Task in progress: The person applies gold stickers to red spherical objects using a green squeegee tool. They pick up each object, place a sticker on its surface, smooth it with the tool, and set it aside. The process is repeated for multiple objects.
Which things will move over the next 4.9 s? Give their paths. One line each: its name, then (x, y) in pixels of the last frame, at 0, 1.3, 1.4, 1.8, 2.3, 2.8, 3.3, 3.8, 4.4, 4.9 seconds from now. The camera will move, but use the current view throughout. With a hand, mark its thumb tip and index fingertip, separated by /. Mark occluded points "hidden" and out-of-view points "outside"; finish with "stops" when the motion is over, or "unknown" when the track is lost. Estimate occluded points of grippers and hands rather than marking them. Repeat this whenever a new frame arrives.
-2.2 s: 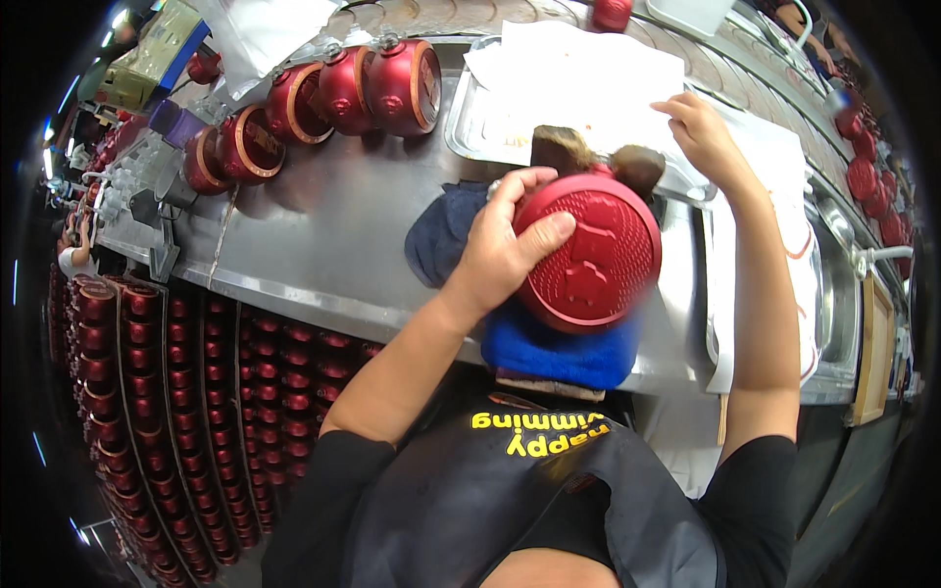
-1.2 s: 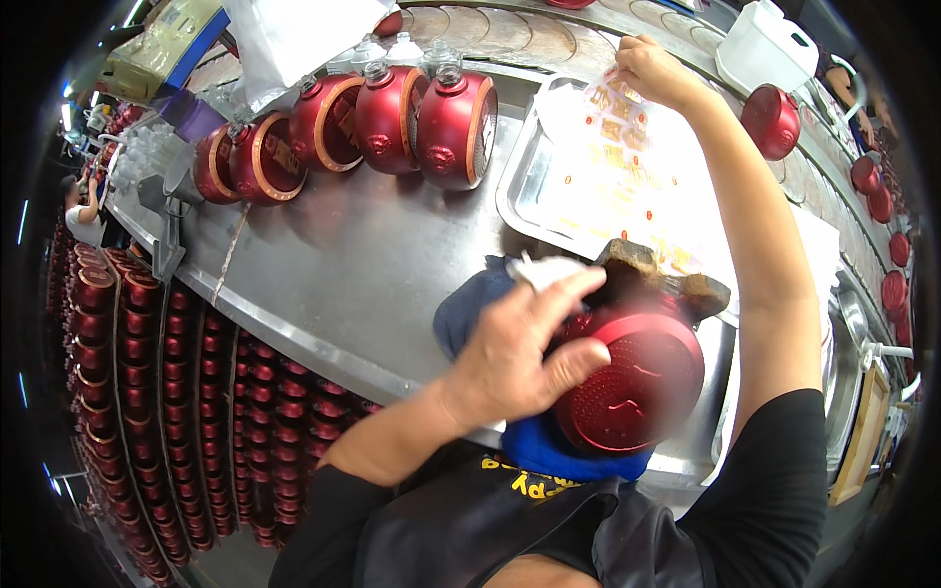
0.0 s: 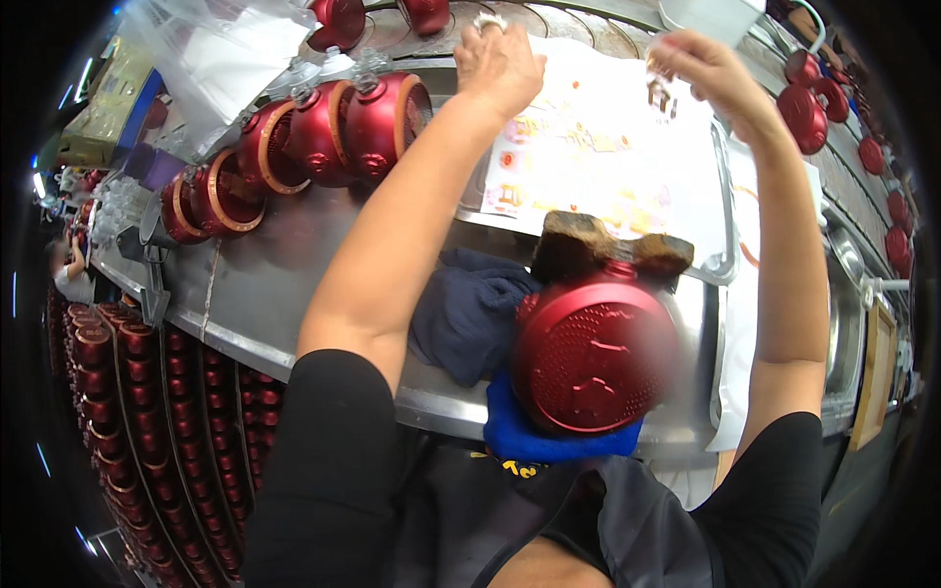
gold character sticker: (662, 97) (601, 372) (599, 371) (600, 370) (599, 367) (600, 365) (600, 364) (603, 359) (602, 369) (596, 382)
green squeegee: hidden (659, 410) (659, 410) (659, 410) (659, 410) (659, 410) (659, 410) (659, 410) (659, 410) (696, 301)
left hand: (545, 60)/(518, 45) (594, 380)/(533, 281) (591, 384)/(529, 284) (588, 378)/(532, 283) (584, 380)/(532, 283) (606, 318)/(562, 256) (608, 320)/(560, 252) (590, 376)/(541, 265) (590, 397)/(548, 284) (601, 427)/(625, 326)
right hand: (650, 63)/(653, 69) (623, 319)/(641, 313) (621, 321)/(640, 314) (618, 324)/(636, 313) (620, 316)/(638, 311) (643, 327)/(663, 282) (632, 334)/(663, 277) (609, 379)/(676, 288) (662, 355)/(707, 288) (686, 285)/(700, 264)

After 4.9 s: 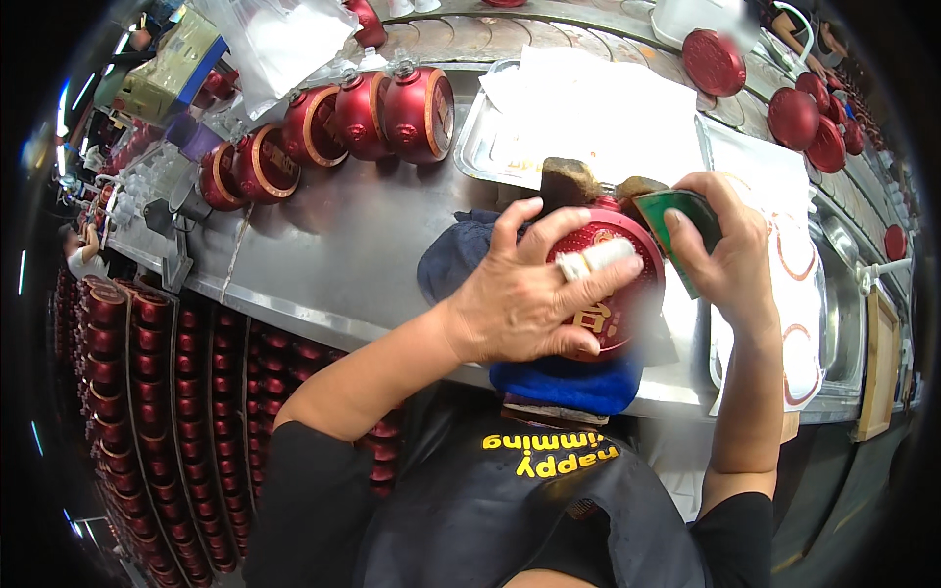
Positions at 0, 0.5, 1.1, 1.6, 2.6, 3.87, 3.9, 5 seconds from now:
green squeegee: (676, 228) (587, 359) (597, 373) (663, 335) (663, 335) hidden hidden hidden
gold ring sticker: (744, 215) (744, 215) (744, 215) (744, 215) (760, 241) (607, 220) stops
left hand: (602, 354)/(618, 263) (547, 375)/(556, 300) (579, 316)/(595, 233) (543, 391)/(555, 352) (580, 356)/(596, 313) (580, 215)/(554, 216) stops
right hand: (665, 213)/(674, 193) (604, 372)/(602, 368) (619, 388)/(614, 374) (762, 268)/(748, 238) (775, 231)/(782, 234) (648, 230)/(665, 241) (649, 229)/(664, 238) (639, 264)/(630, 224)

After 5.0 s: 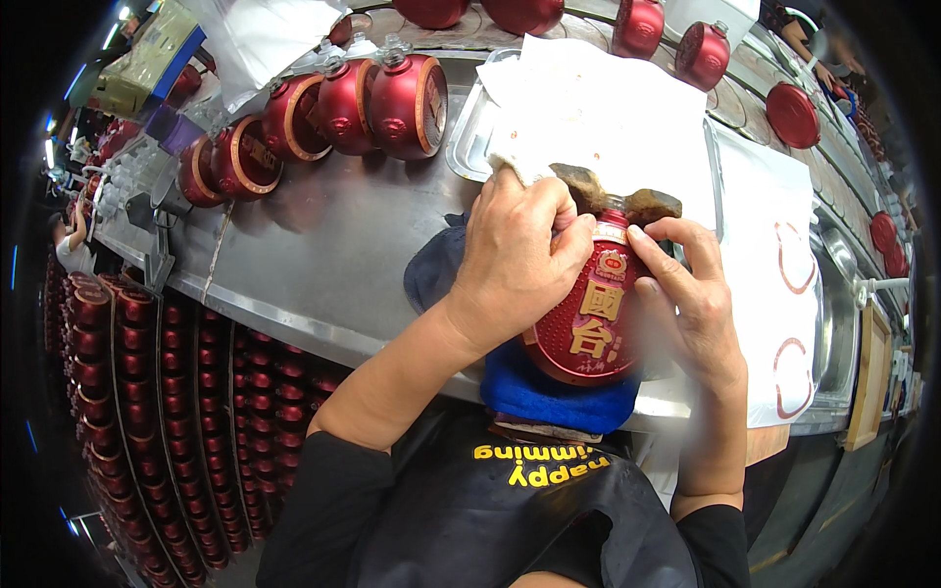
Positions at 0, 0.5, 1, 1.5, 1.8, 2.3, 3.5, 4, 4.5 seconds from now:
gold ring sticker: (609, 234) (610, 233) (608, 234) (578, 236) (575, 237) (570, 239) (562, 241) (569, 238) (637, 247)
left hand: (585, 225)/(559, 224) (584, 226)/(559, 225) (584, 228)/(557, 224) (565, 219)/(557, 234) (555, 216)/(553, 235) (551, 266)/(552, 229) (552, 316)/(549, 228) (544, 376)/(545, 262) (611, 297)/(633, 220)
right hand: (641, 280)/(635, 238) (642, 278)/(635, 236) (641, 279)/(630, 236) (639, 280)/(630, 232) (631, 284)/(621, 226) (638, 280)/(627, 228) (633, 275)/(627, 221) (631, 279)/(625, 226) (653, 302)/(655, 247)

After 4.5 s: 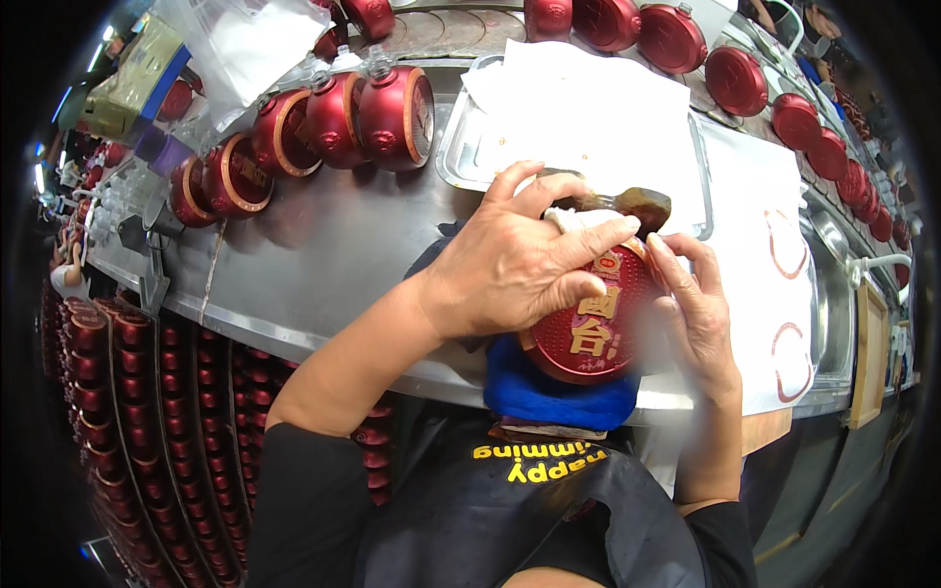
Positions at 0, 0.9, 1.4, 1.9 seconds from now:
gold ring sticker: (629, 245) (648, 266) (638, 258) (656, 284)
left hand: (606, 297)/(624, 219) (627, 302)/(634, 240) (617, 301)/(625, 232) (633, 323)/(644, 256)
right hand: (648, 298)/(647, 244) (656, 286)/(660, 278) (649, 309)/(654, 264) (652, 335)/(662, 299)

